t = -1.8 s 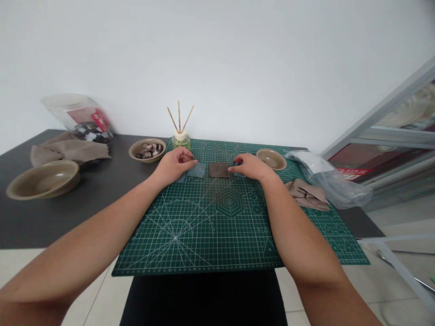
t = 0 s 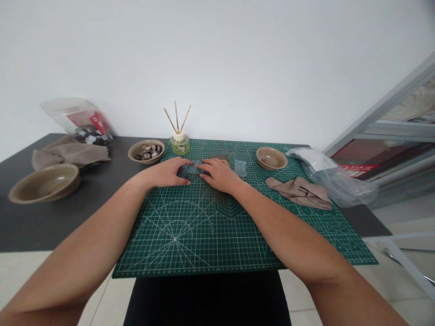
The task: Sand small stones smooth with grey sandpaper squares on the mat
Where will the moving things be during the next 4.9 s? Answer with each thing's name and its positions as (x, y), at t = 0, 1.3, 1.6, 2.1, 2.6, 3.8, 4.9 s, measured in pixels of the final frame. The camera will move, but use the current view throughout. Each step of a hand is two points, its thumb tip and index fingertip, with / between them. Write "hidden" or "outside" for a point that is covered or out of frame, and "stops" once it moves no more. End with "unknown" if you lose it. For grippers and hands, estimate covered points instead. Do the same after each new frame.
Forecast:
grey sandpaper square: (240, 168) (238, 177) (234, 181) (206, 165) (204, 159) (198, 159) hidden
left hand: (191, 184)/(193, 167) (185, 163)/(188, 164) (194, 163)/(194, 170) (200, 166)/(190, 173) (195, 161)/(200, 162) (200, 167)/(194, 162) (202, 163)/(192, 160)
right hand: (200, 175)/(195, 167) (240, 171)/(239, 173) (231, 171)/(230, 172) (204, 172)/(203, 162) (206, 162)/(197, 158) (204, 166)/(192, 156) (205, 164)/(191, 154)

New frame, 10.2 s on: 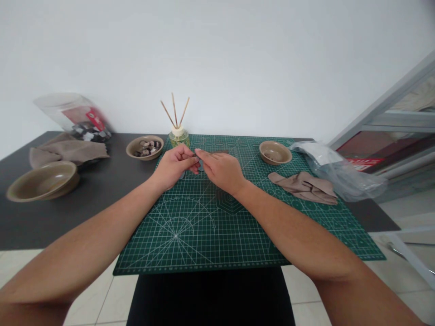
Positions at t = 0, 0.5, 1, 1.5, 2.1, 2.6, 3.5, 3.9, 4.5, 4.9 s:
grey sandpaper square: hidden (197, 156) (196, 156) (204, 159) (209, 159) (207, 158) (205, 159) stops
right hand: (203, 161)/(194, 151) (204, 161)/(193, 151) (202, 161)/(191, 154) (200, 161)/(194, 161) (199, 158)/(197, 160) (198, 160)/(196, 160) (198, 159)/(196, 161) (198, 159)/(197, 163) stops

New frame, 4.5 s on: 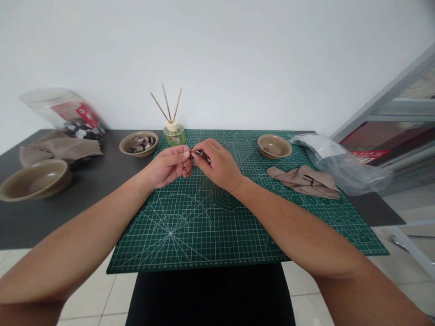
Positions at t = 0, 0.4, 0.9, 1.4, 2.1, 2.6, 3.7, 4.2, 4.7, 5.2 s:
grey sandpaper square: (202, 155) (201, 157) (202, 158) (200, 159) (201, 158) (202, 158) (202, 158) (202, 156) (208, 148) (203, 153)
left hand: (193, 155)/(189, 160) (197, 156)/(187, 161) (197, 157)/(188, 161) (199, 160)/(188, 164) (199, 159)/(187, 162) (199, 158)/(187, 161) (198, 158)/(187, 161) (197, 157)/(187, 158) (196, 159)/(190, 150) (199, 162)/(190, 153)
right hand: (192, 154)/(191, 156) (195, 157)/(194, 157) (195, 158)/(197, 160) (197, 162)/(195, 160) (195, 159)/(195, 159) (196, 158)/(197, 158) (195, 159)/(197, 161) (196, 157)/(198, 159) (199, 148)/(198, 149) (195, 155)/(196, 154)

